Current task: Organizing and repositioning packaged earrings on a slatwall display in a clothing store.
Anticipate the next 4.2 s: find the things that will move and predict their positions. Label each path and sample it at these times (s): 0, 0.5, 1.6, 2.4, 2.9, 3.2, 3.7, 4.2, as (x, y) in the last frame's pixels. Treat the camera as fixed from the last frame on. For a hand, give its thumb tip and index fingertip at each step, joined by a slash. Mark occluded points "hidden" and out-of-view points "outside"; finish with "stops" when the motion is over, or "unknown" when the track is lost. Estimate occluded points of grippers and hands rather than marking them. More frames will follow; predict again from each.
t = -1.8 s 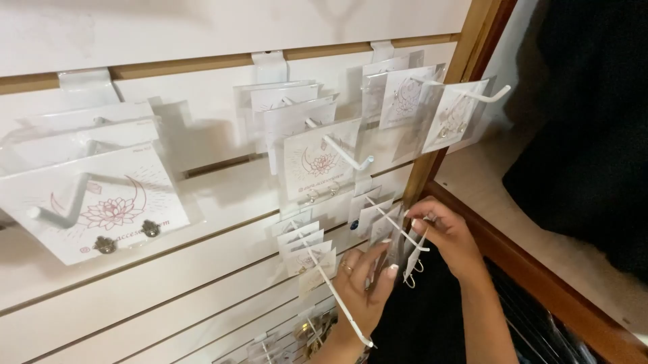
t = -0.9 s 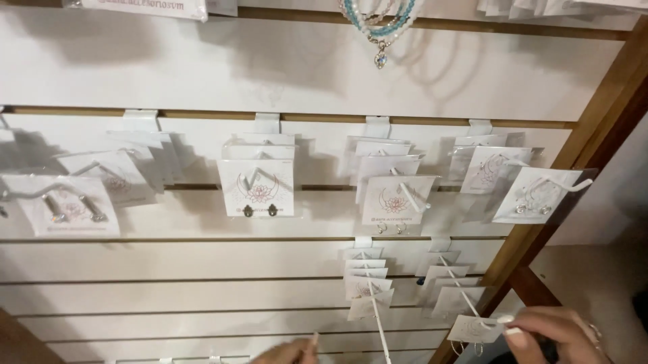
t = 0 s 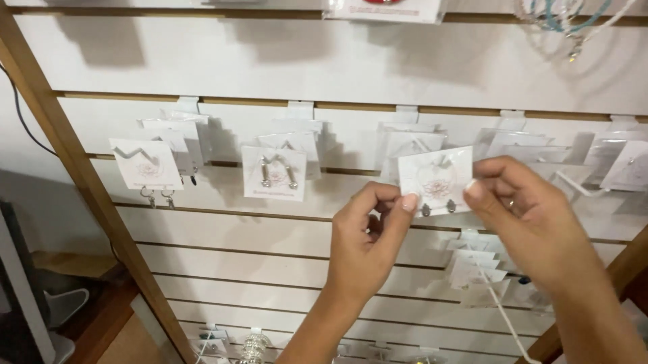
earring card with dark studs: (437, 182) (430, 184) (437, 188) (424, 185) (436, 170) (429, 178) (527, 255) (636, 310)
earring card with small silver hoops: hidden (430, 157) (430, 157) (427, 157) (425, 156) (421, 166) (444, 190) (434, 196)
left hand: (408, 199)/(405, 212) (340, 217)/(335, 216) (412, 200)/(390, 195) (377, 167)/(390, 178) (393, 162)/(389, 186) (391, 163)/(373, 190) (415, 177)/(376, 207) (397, 186)/(395, 214)
right hand: (468, 189)/(458, 182) (477, 162)/(475, 174) (469, 173)/(471, 173) (467, 166)/(466, 166) (471, 160)/(471, 172) (487, 161)/(483, 154) (590, 235)/(586, 222) outside

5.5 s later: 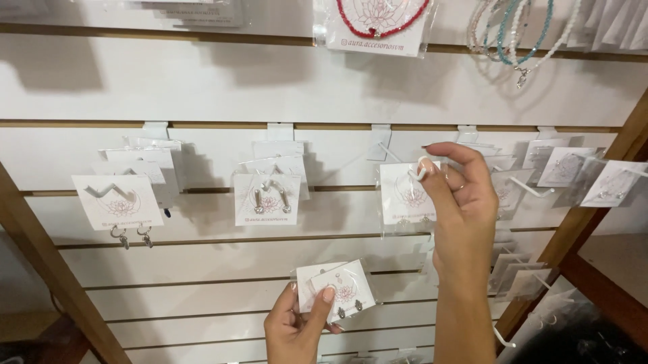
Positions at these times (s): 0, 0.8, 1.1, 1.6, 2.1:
earring card with dark studs: (342, 290) (350, 290) (352, 290) (343, 291) (403, 286)
earring card with small silver hoops: (312, 283) (320, 278) (322, 280) (311, 282) (341, 279)
earring card with gold stars: (407, 192) (458, 159) (440, 170) (477, 169) (376, 290)
left hand: (329, 291)/(328, 285) (338, 288)/(337, 277) (339, 287)/(338, 279) (330, 290)/(329, 280) (339, 281)/(350, 284)
right hand: (425, 165)/(435, 153) (534, 162)/(419, 160) (435, 174)/(439, 164) (504, 174)/(501, 188) (415, 295)/(413, 288)

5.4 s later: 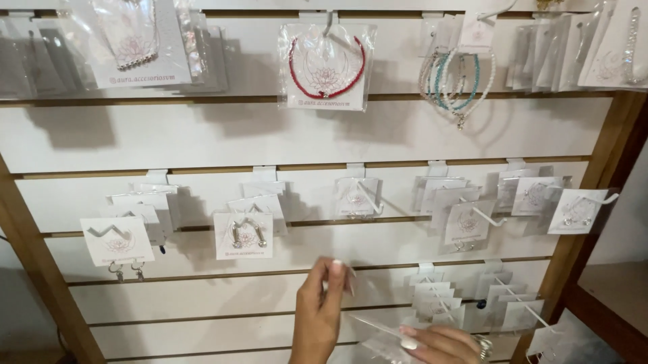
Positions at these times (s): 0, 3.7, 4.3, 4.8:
earring card with dark studs: (380, 336) (365, 194) stops
earring card with gold stars: hidden (372, 304) (388, 326) (389, 221)
left hand: (337, 265)/(346, 286) (359, 300)/(352, 289) (334, 310)/(352, 303) (374, 210)/(358, 231)
right hand: outside/(406, 342) (390, 315)/(381, 311) (409, 320)/(410, 326) (427, 211)/(433, 239)

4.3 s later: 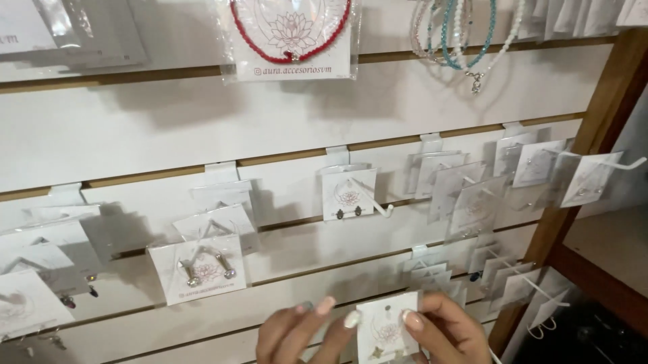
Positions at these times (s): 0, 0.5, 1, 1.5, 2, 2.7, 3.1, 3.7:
earring card with gold stars: (388, 328) (393, 228) (401, 237) (358, 207) (364, 206) (368, 216) stops
beige earring card with small hoops: (478, 205) (478, 205) (478, 205) (478, 205) (478, 205) (483, 204) (498, 217) (536, 219)
left hand: (328, 331)/(348, 319) (368, 211)/(350, 240) (376, 202)/(345, 238) (323, 223)/(332, 234) (316, 233)/(318, 226) (360, 280)/(366, 284) (389, 293)/(395, 300) (433, 305)/(438, 317)
right hand: (407, 314)/(409, 320) (431, 202)/(441, 235) (432, 197)/(439, 243) (392, 193)/(388, 213) (391, 212)/(384, 233) (518, 201)/(514, 200) (524, 209)/(520, 219) (555, 208)/(554, 231)

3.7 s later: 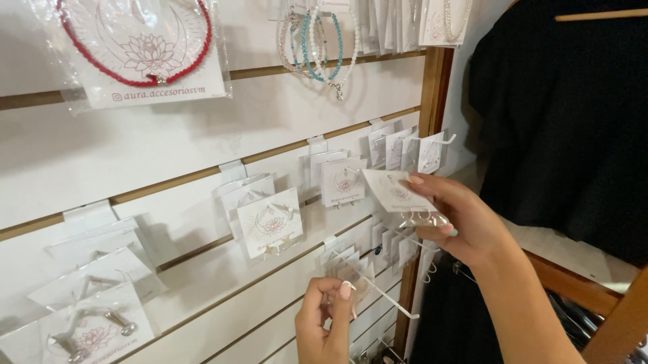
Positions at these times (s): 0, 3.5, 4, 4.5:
beige earring card with small hoops: (402, 193) (392, 209) (406, 224) hidden
right hand: (412, 182)/(415, 199) (407, 178)/(416, 195) (402, 175)/(408, 199) (401, 251)/(403, 254)

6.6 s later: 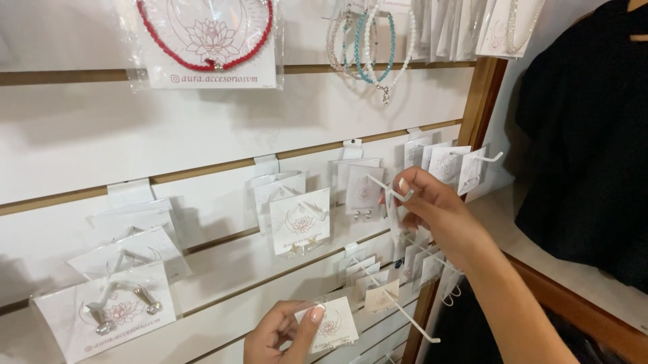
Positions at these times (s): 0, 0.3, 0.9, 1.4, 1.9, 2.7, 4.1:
beige earring card with small hoops: (329, 325) (328, 326) (332, 317) (318, 316) (294, 319) (317, 308) hidden
white earring card with small drop earrings: (393, 217) (410, 216) (369, 306) (350, 303) (326, 307) (348, 304) (314, 321)
earring card with silver studs: (364, 189) (364, 189) (364, 189) (364, 189) (366, 192) (394, 202) (474, 259)
white metal slatwall hook: (380, 183) (380, 183) (380, 183) (380, 183) (380, 183) (402, 256) (376, 269)
left hand: (317, 311)/(318, 311) (316, 311)/(318, 312) (327, 293)/(329, 299) (339, 304)/(331, 304) (314, 307)/(307, 307) (335, 303)/(331, 300) (312, 309)/(322, 309)
right hand: (397, 193)/(395, 200) (415, 195)/(412, 194) (373, 284)/(379, 287) (381, 252)/(382, 244) (381, 184)/(391, 199) (411, 194)/(413, 207) (465, 243)/(459, 244)

